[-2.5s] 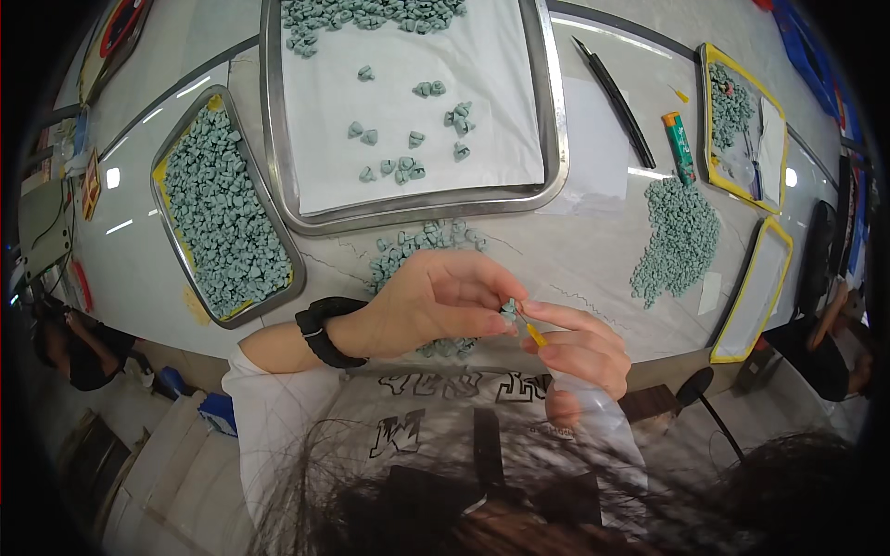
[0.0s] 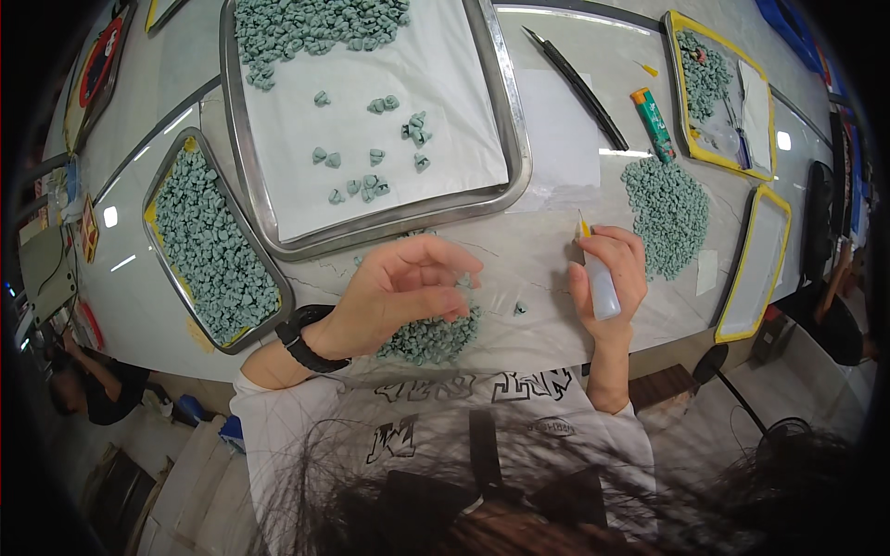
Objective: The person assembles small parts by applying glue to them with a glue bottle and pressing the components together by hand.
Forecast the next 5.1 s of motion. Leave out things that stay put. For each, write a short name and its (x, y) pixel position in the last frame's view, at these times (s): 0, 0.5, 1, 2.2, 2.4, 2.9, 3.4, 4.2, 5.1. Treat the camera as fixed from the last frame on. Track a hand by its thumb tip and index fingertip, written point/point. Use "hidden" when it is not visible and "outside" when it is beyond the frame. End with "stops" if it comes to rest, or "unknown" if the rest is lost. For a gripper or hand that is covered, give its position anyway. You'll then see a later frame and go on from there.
white glue bottle with yellow nozzle: (601, 281) hidden hidden (617, 289) (596, 290) (532, 286) (495, 290) stops
small green molded part: (464, 282) hidden hidden (464, 281) (465, 281) (464, 281) (456, 278) (432, 244) (425, 238)
black pen-shaped tool: (578, 90) (578, 90) (578, 90) (578, 90) (578, 90) (578, 90) (578, 90) (605, 73) (568, 95)

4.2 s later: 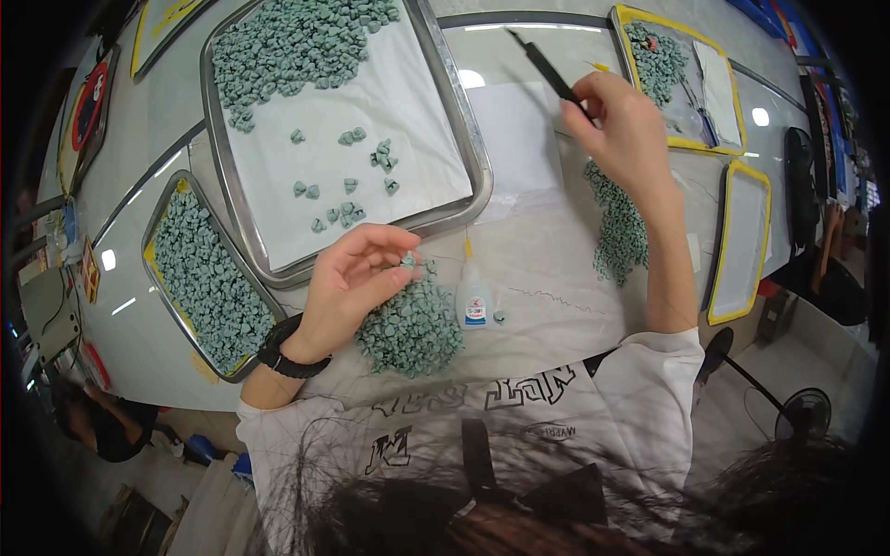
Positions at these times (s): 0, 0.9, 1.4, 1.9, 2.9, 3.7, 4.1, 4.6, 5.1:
small green molded part: (409, 260) (401, 255) (402, 258) (407, 264) (409, 267) (409, 275) stops
black pen-shaped tool: (553, 79) (523, 104) stops
small yellow nozzle tip: hidden hidden (592, 184) (560, 211) (567, 210) (552, 213) (539, 209) (552, 189) hidden
left hand: (403, 277)/(413, 245) (392, 267)/(403, 237) (394, 273)/(405, 242) (400, 280)/(411, 248) (400, 277)/(410, 249) (401, 288)/(414, 257) (410, 295)/(423, 264) (406, 294)/(419, 264) (403, 292)/(415, 263)
right hand: (569, 103)/(581, 96) (660, 123)/(663, 120) (612, 193)/(616, 177) (583, 220)/(578, 215) (584, 213)/(590, 212) (571, 217)/(577, 216) (559, 217)/(562, 214) (575, 195)/(576, 193) (635, 174)/(650, 129)

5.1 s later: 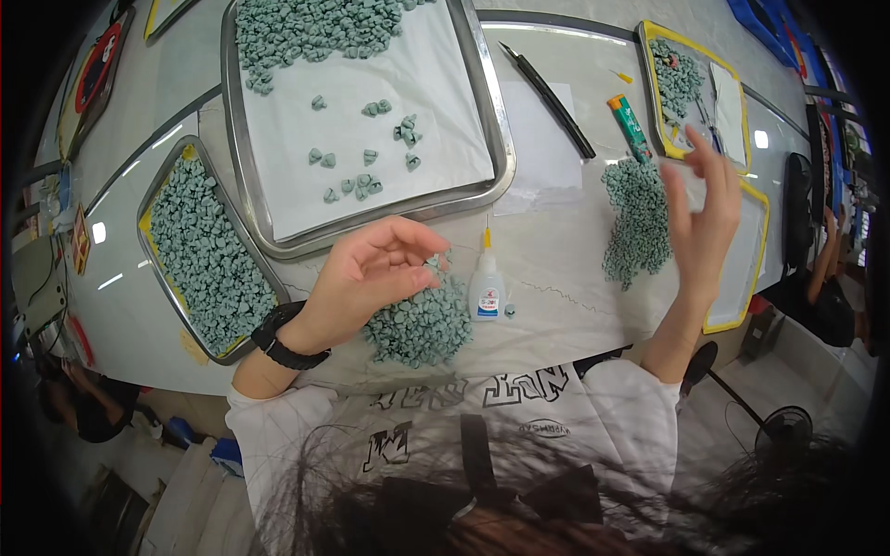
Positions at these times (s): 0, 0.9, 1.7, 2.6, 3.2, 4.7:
white glue bottle with yellow nozzle: (487, 286) (544, 375) (528, 358) (544, 239) (527, 228) (527, 228)
small green molded part: (434, 263) (463, 308) (466, 304) (466, 290) (467, 304) (471, 305)
left hand: (424, 275)/(437, 246) (451, 329)/(466, 293) (454, 325)/(468, 289) (454, 305)/(467, 274) (456, 322)/(472, 291) (459, 321)/(477, 292)
right hand: (655, 180)/(673, 139) (521, 428)/(523, 347) (543, 407)/(497, 338) (574, 254)/(557, 219) (540, 296)/(539, 280) (569, 241)/(569, 221)

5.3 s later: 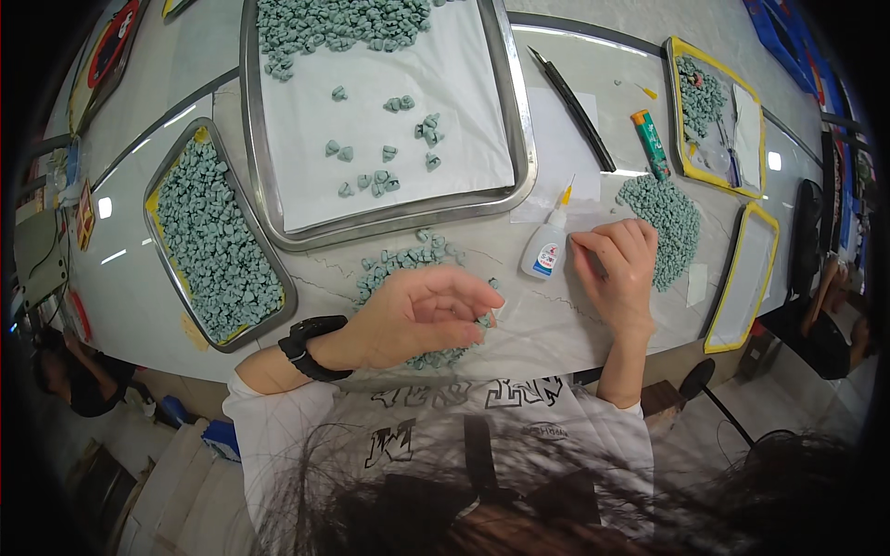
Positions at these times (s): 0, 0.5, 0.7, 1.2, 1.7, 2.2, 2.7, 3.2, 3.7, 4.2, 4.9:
small green molded part: (484, 321) (488, 318) (486, 313) (484, 308) (484, 308) (486, 309) (485, 307) (485, 304) (484, 302) stops
left hand: (472, 335)/(491, 303) (474, 334)/(493, 302) (473, 328)/(494, 300) (462, 316)/(487, 294) (461, 318)/(482, 299) (463, 319)/(481, 304) (466, 316)/(485, 305) (465, 308)/(484, 296) (465, 312)/(485, 291) (466, 310)/(491, 286) (466, 309)/(489, 282)
right hand: (584, 246)/(585, 240) (507, 332)/(504, 320) (503, 329)/(500, 316) (495, 317)/(498, 303) (495, 312)/(500, 305) (493, 314)/(500, 301) (491, 311)/(500, 300) (490, 304)/(500, 294) (496, 305)/(502, 297) stops

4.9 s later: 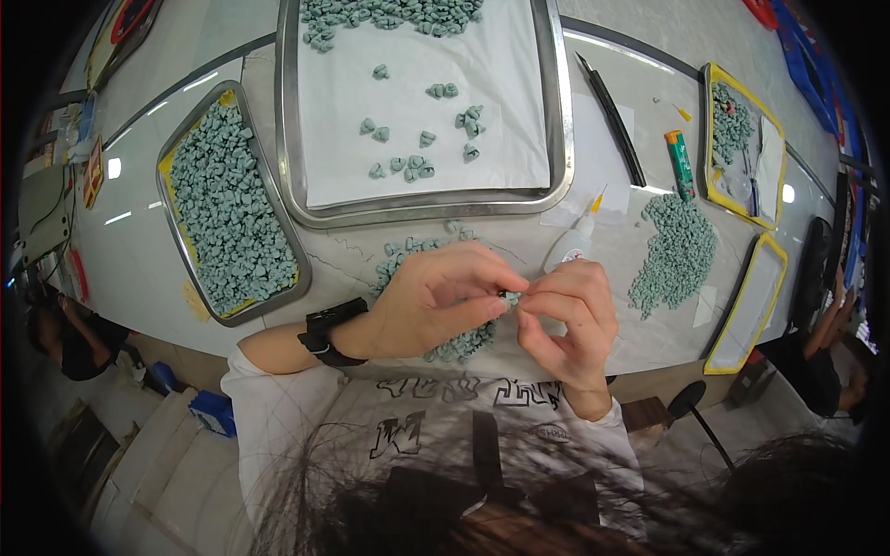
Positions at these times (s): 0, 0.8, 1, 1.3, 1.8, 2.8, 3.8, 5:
white glue bottle with yellow nozzle: (573, 242) (573, 242) (573, 242) (573, 242) (573, 242) (573, 242) (573, 242) (584, 323)
small green molded part: (510, 297) (506, 298) (504, 297) (505, 293) (505, 295) (508, 304) hidden (463, 135)
right hand: (525, 309)/(529, 302) (517, 314)/(525, 305) (516, 309)/(524, 300) (515, 310)/(524, 298) (519, 310)/(522, 297) (517, 305)/(525, 298) (511, 297)/(518, 290) (531, 320)/(580, 290)

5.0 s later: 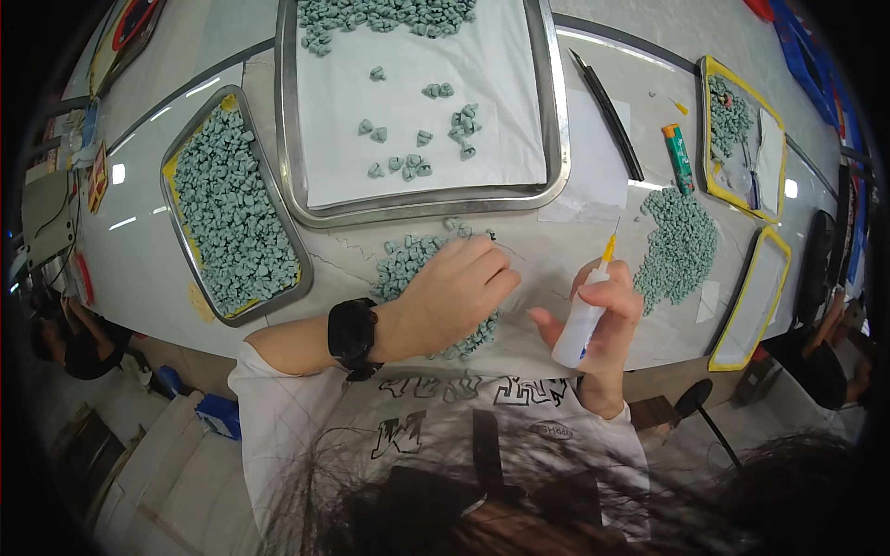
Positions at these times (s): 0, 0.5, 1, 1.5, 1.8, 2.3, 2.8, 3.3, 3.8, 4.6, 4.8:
white glue bottle with yellow nozzle: (583, 317) (595, 374) (582, 356) (583, 354) (584, 357) (583, 356) (599, 327) (574, 288) stops
small green molded part: hidden (511, 289) (510, 286) (511, 287) (511, 286) (510, 286) (508, 282) (504, 291) (506, 296) (506, 315) (505, 316)
left hand: (488, 292)/(511, 278) (500, 306)/(520, 281) (498, 303)/(516, 273) (499, 304)/(518, 275) (499, 303)/(516, 272) (499, 302)/(518, 273) (496, 300)/(513, 269) (494, 311)/(513, 282) (495, 314)/(513, 285) (492, 329)/(519, 276) (494, 329)/(519, 275)
right hand: (530, 316)/(577, 284) (566, 421)/(572, 330) (573, 386)/(544, 319) (565, 382)/(540, 314) (572, 381)/(546, 317) (569, 381)/(543, 313) (576, 316)/(584, 284) (685, 156)/(689, 138) (663, 103)/(664, 92) (537, 296)/(539, 278) (535, 298)/(533, 281)

